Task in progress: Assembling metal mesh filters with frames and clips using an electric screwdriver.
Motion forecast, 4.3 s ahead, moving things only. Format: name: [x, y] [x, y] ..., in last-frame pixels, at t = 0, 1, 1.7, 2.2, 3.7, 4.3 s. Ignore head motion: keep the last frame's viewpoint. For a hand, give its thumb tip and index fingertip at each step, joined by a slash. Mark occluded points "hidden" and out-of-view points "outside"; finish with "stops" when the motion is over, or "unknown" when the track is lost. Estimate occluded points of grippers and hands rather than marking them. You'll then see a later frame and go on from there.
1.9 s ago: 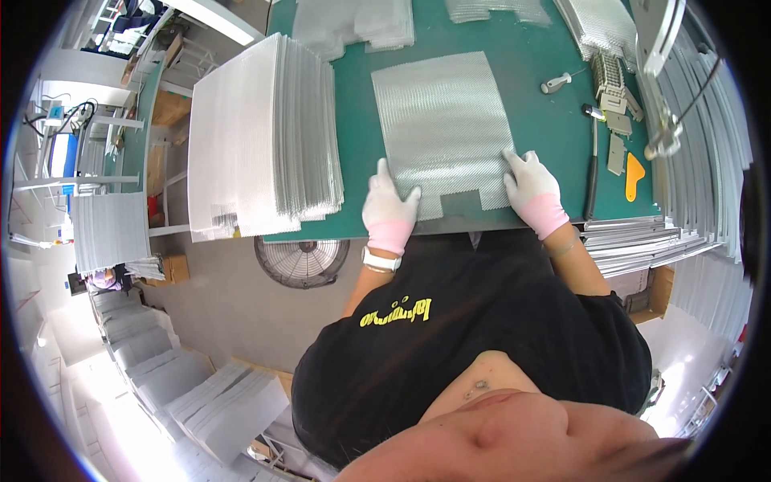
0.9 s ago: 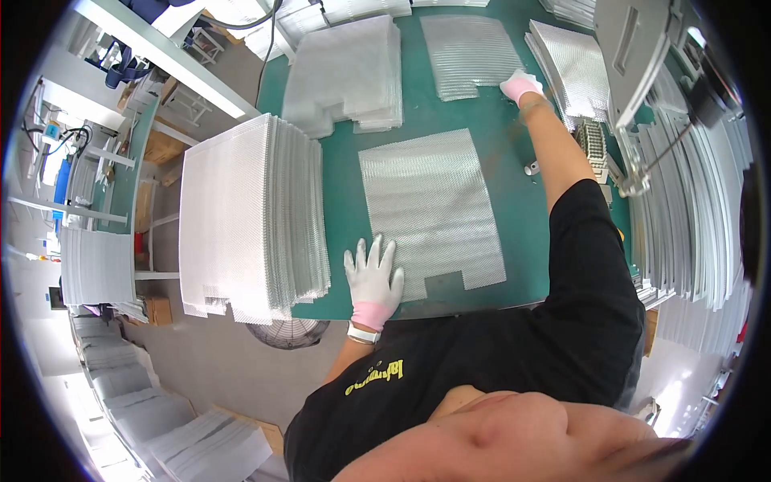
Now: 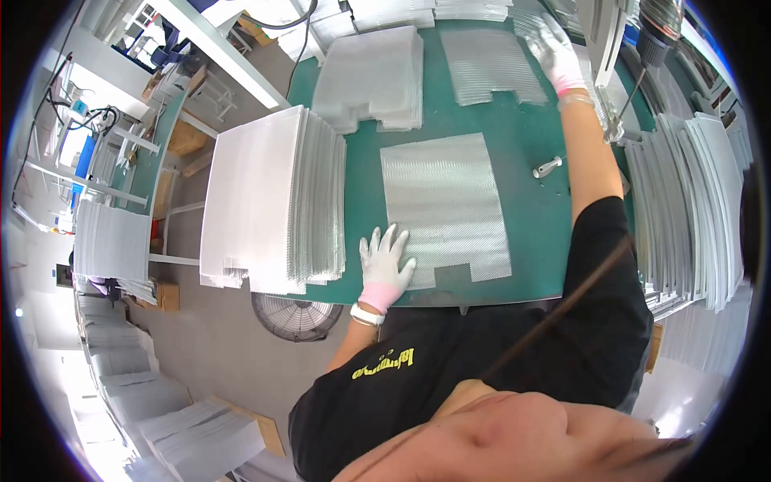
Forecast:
left hand: [414, 261]/[406, 232] [417, 265]/[385, 235] [416, 265]/[403, 233] [420, 263]/[408, 231] [414, 266]/[377, 236] [400, 272]/[379, 238]
right hand: [541, 34]/[541, 19] [498, 254]/[500, 231] [456, 166]/[458, 148] [406, 37]/[408, 19] [499, 242]/[504, 220] [581, 92]/[590, 93]

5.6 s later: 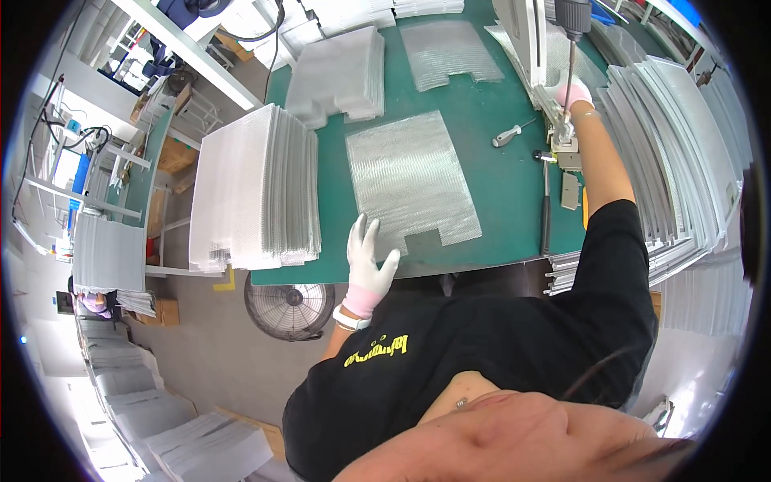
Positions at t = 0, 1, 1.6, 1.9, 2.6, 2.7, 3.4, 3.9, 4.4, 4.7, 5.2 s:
notched metal mesh sheet: [557, 58] [549, 58] [555, 59] [556, 59] [556, 59] [553, 58] [550, 56] [548, 58] [523, 54] [425, 151] [403, 182]
left hand: [392, 253]/[375, 222] [400, 262]/[380, 230] [406, 260]/[387, 228] [408, 259]/[389, 226] [426, 253]/[409, 217] [423, 255]/[405, 220] [431, 252]/[414, 217] [503, 115]/[503, 109] [503, 91]/[501, 84] [409, 216]/[383, 190] [392, 233]/[365, 206]
right hand: [541, 90]/[562, 78] [534, 87]/[553, 80] [534, 89]/[553, 87] [534, 84]/[557, 79] [530, 95]/[549, 86] [534, 89]/[555, 79] [540, 77]/[564, 74] [539, 70]/[565, 72] [548, 125]/[575, 102] [503, 200]/[513, 155] [467, 214]/[469, 187]

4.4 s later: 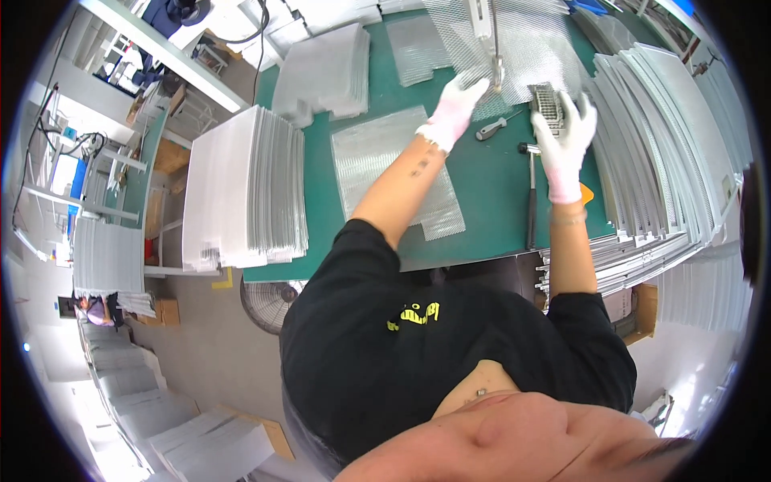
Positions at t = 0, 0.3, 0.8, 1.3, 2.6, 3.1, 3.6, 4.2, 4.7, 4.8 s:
stack of notched metal mesh sheets: [392, 172] [392, 172] [390, 176] [395, 173] [407, 202] [407, 209] [405, 210] [405, 211] [423, 222] [423, 222]
notched metal mesh sheet: [512, 46] [412, 143] [396, 174] [400, 172] hidden hidden hidden hidden hidden hidden
grey-beige plastic latch clip: [561, 185] [561, 185] [561, 185] [561, 185] [432, 282] [434, 282] [428, 285] [427, 282] [465, 286] [466, 287]
left hand: [493, 84]/[492, 77] [396, 207]/[371, 182] [382, 225]/[356, 197] [382, 221]/[360, 195] [402, 269]/[413, 268] [413, 279]/[420, 279] [422, 283]/[430, 284] [431, 256]/[441, 235] [461, 263]/[471, 235] [461, 262]/[471, 235]
right hand: [539, 117]/[566, 95] [491, 193]/[502, 147] [457, 207]/[459, 180] [456, 206]/[458, 182] [443, 280]/[434, 278] [441, 277]/[441, 275] [452, 266]/[446, 276] [430, 285]/[418, 292] [480, 272]/[468, 273] [480, 276]/[468, 278]

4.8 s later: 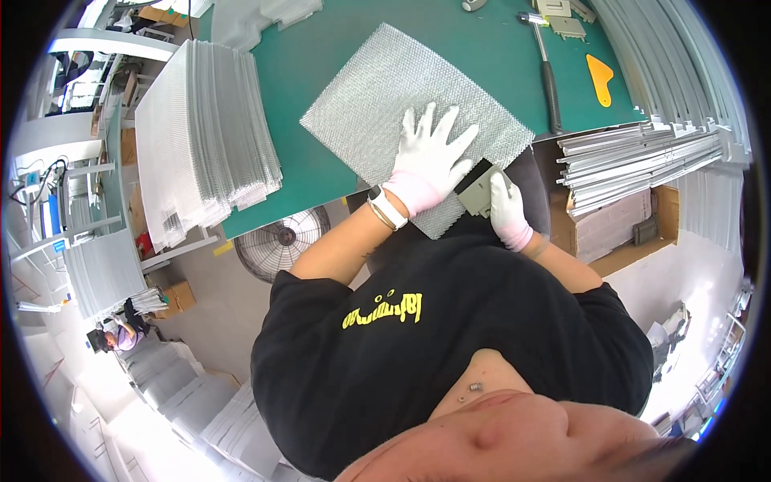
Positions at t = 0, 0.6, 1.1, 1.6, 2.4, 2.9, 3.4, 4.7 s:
stack of notched metal mesh sheets: [410, 119] hidden hidden [419, 106] [417, 76] [427, 98] [424, 100] [421, 98]
grey-beige plastic latch clip: [479, 192] [482, 195] [477, 185] [474, 183] [461, 188] [475, 192] [456, 185] [453, 184]
right hand: [494, 175]/[480, 180] [492, 178]/[477, 184] [475, 174]/[466, 176] [471, 176]/[462, 177] [457, 186]/[452, 193] [479, 188]/[463, 192] [466, 185]/[452, 185] [463, 188]/[447, 188]

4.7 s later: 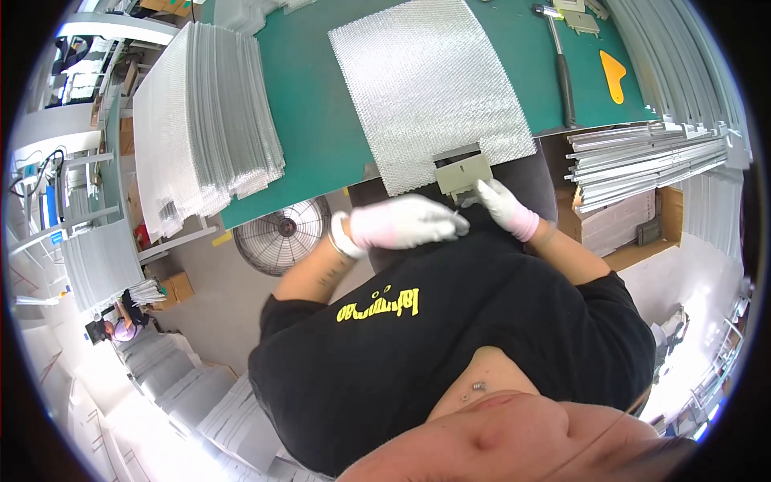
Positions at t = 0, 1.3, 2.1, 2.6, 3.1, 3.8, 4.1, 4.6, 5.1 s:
stack of notched metal mesh sheets: [429, 87] [449, 82] [438, 51] [438, 51] [438, 51] [405, 31] [402, 30] [406, 32] [408, 42]
grey-beige plastic latch clip: [463, 175] [497, 151] [465, 116] [465, 116] [465, 116] [426, 94] [425, 94] [423, 95] [430, 115]
bendable aluminium frame strip: hidden hidden [497, 172] [480, 267] [531, 195] [527, 175] [526, 176] [530, 172] [537, 167]
left hand: [453, 216]/[464, 213] [484, 133]/[504, 108] [464, 188]/[480, 168] [334, 188]/[368, 199] [448, 188]/[448, 170] [474, 70]/[486, 66] [485, 69]/[488, 65] [479, 65]/[486, 59] [484, 82]/[496, 74]
right hand: [472, 180]/[454, 179] [483, 164]/[473, 170] [500, 210]/[482, 201] unknown

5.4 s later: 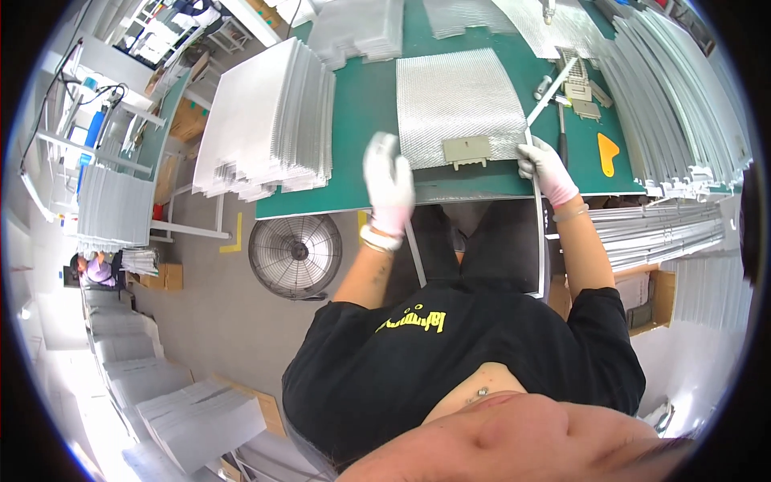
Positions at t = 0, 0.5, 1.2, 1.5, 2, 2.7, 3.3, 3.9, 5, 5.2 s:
stack of notched metal mesh sheets: [459, 106] [455, 82] outside outside outside [422, 19] [444, 91] [442, 93] [449, 225] [451, 230]
grey-beige plastic latch clip: [466, 149] [468, 151] [399, 66] [420, 53] [432, 49] [436, 105] [437, 144] hidden [436, 117] [443, 125]
bendable aluminium frame strip: [540, 217] [540, 222] [435, 175] [439, 162] [441, 156] [441, 156] [446, 164] [460, 129] [458, 154] [464, 157]
left hand: [411, 163]/[403, 143] [400, 163]/[377, 125] [288, 105]/[267, 85] [334, 83]/[322, 65] [362, 79]/[357, 69] [344, 72]/[341, 72] [383, 128]/[379, 112] [342, 141]/[355, 126] [405, 180]/[420, 177] [442, 174]/[447, 172]
right hand: [516, 146]/[513, 143] [534, 151]/[526, 139] [520, 60]/[542, 79] [520, 54]/[541, 75] [524, 58]/[533, 67] [522, 62]/[524, 58] [513, 117]/[512, 100] [551, 85]/[544, 85] [558, 278]/[571, 257] [555, 278]/[571, 259]

